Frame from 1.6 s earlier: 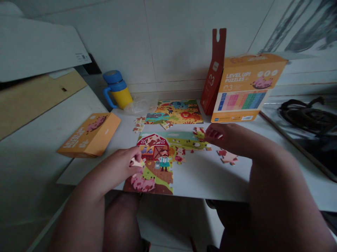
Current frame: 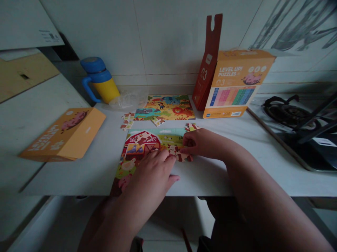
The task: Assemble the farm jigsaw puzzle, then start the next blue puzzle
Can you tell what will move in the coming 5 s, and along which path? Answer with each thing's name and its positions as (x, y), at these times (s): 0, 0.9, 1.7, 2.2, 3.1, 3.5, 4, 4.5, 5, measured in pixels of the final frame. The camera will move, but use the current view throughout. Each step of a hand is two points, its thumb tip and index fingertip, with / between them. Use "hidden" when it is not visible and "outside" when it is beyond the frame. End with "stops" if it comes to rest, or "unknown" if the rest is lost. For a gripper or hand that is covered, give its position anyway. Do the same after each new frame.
cream and brown cow puzzle piece: (183, 155) (186, 151) (190, 161) (185, 176) (188, 182) (187, 185) (148, 155) stops
pink cow-leg puzzle piece: (192, 127) (192, 127) (192, 127) (192, 127) (199, 129) (196, 129) (186, 133) (181, 139) (178, 141)
left hand: (175, 178)/(176, 164) (174, 177)/(175, 164) (172, 177)/(173, 165) (179, 184)/(176, 171) (177, 188)/(180, 177) (179, 188)/(177, 189) (142, 155)/(148, 149) stops
right hand: (182, 152)/(188, 150) (188, 151)/(189, 147) (190, 162)/(194, 157) (182, 169)/(191, 166) (196, 137)/(196, 130) (194, 134)/(192, 130) (185, 137)/(184, 134) (180, 142)/(180, 142) (184, 139)/(182, 137)

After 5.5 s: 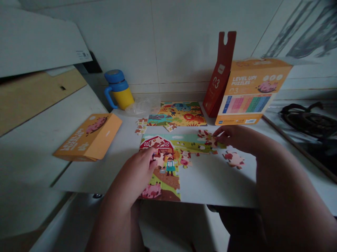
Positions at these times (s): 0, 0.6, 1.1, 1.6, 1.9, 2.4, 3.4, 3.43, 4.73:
cream and brown cow puzzle piece: (160, 159) (138, 131) (143, 123) hidden hidden hidden hidden hidden hidden
pink cow-leg puzzle piece: (212, 141) (232, 150) stops
brown-spotted puzzle piece with green edge: (204, 134) (204, 134) (204, 134) (204, 134) (204, 134) (205, 134) (208, 132) (208, 132) (210, 159)
left hand: (154, 160)/(159, 154) (140, 131)/(135, 133) (146, 123)/(142, 121) (145, 123)/(137, 122) (145, 124)/(136, 123) (144, 125)/(135, 123) (144, 126)/(134, 125) stops
right hand: (218, 142)/(214, 140) (221, 143)/(218, 145) (214, 136)/(218, 140) (209, 133)/(213, 134) (206, 137)/(210, 135) (206, 138)/(211, 136) (207, 136)/(208, 132) (207, 136)/(208, 132) (213, 157)/(217, 158)

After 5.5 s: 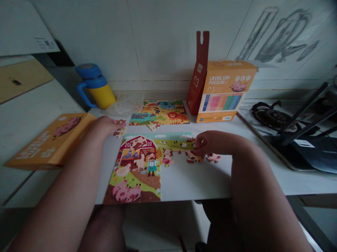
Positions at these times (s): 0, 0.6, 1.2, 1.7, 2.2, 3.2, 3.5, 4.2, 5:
pink cow-leg puzzle piece: (205, 148) (205, 148) (205, 148) (202, 142) (196, 139) (191, 138) (189, 148) (179, 161) (172, 175)
white fence puzzle piece: (121, 123) (121, 123) (119, 120) (117, 117) (118, 112) (149, 138) (149, 144) stops
right hand: (194, 157)/(197, 152) (194, 151)/(200, 149) (201, 139)/(207, 138) (202, 148)/(202, 140) (192, 143)/(191, 138) (187, 139)/(188, 136) (185, 147)/(185, 143) (177, 158)/(175, 155) (170, 168)/(167, 167)

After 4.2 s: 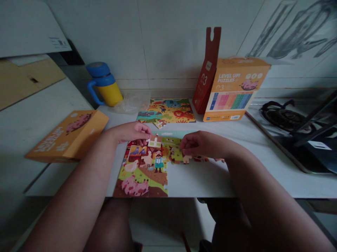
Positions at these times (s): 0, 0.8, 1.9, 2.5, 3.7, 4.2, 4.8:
pink cow-leg puzzle piece: (187, 158) (179, 171) stops
pink spotted cow-body puzzle piece: (220, 160) (220, 160) (220, 160) (220, 160) (219, 154) (213, 158) (190, 168)
right hand: (184, 156)/(182, 153) (177, 165)/(174, 164) (174, 172)/(168, 169) (219, 149)/(230, 150) (214, 155)/(214, 148) (213, 153)/(213, 149) (190, 166)/(193, 165)

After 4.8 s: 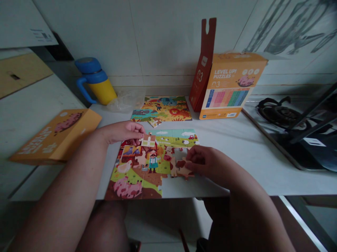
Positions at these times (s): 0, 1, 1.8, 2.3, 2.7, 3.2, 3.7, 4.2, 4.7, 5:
white fence puzzle piece: (148, 141) (148, 141) (160, 150) (202, 157) (198, 169) (169, 188) (169, 189) (169, 189) (170, 195) (206, 163)
left hand: (148, 139)/(143, 138) (147, 139)/(143, 138) (155, 148)/(154, 148) (152, 143)/(151, 144) (151, 144)/(151, 144) (151, 145)/(151, 144) (150, 146)/(151, 145) (143, 125)/(139, 127) (132, 117)/(130, 120) (127, 115)/(127, 117)
right hand: (185, 165)/(188, 165) (192, 154)/(194, 158) (167, 149)/(168, 149) (206, 156)/(205, 154) (199, 169)/(201, 165) (177, 186)/(175, 182) (178, 186)/(176, 183) (177, 196)/(167, 176) (180, 197)/(164, 177) (205, 170)/(205, 158)

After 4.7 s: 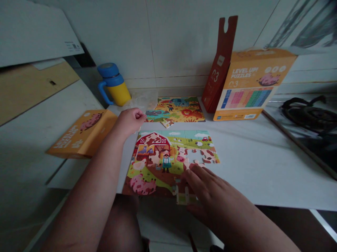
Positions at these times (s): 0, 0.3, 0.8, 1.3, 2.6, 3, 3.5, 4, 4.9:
white fence puzzle piece: (186, 195) (223, 166) (242, 158) (245, 161) stops
white fence puzzle piece: (167, 123) (167, 123) (167, 123) (167, 123) (161, 118) (165, 116) (170, 124) (184, 145) (189, 178)
partly assembled farm puzzle: (166, 160) (166, 160) (166, 160) (166, 160) (167, 158) (167, 157) (167, 152) stops
left hand: (146, 117)/(144, 120) (141, 115)/(142, 117) (137, 119)/(133, 124) (140, 123)/(135, 125) (162, 115)/(157, 116) (162, 116)/(158, 113) (169, 122)/(161, 121) (179, 145)/(170, 140) (143, 128)/(133, 129)
right hand: (195, 198)/(178, 177) (221, 173)/(221, 161) (241, 161)/(247, 161) (197, 171)/(196, 164) (162, 184)/(157, 174) (161, 195)/(154, 169) (167, 178)/(165, 169) (192, 151)/(191, 143) (189, 174)/(188, 173)

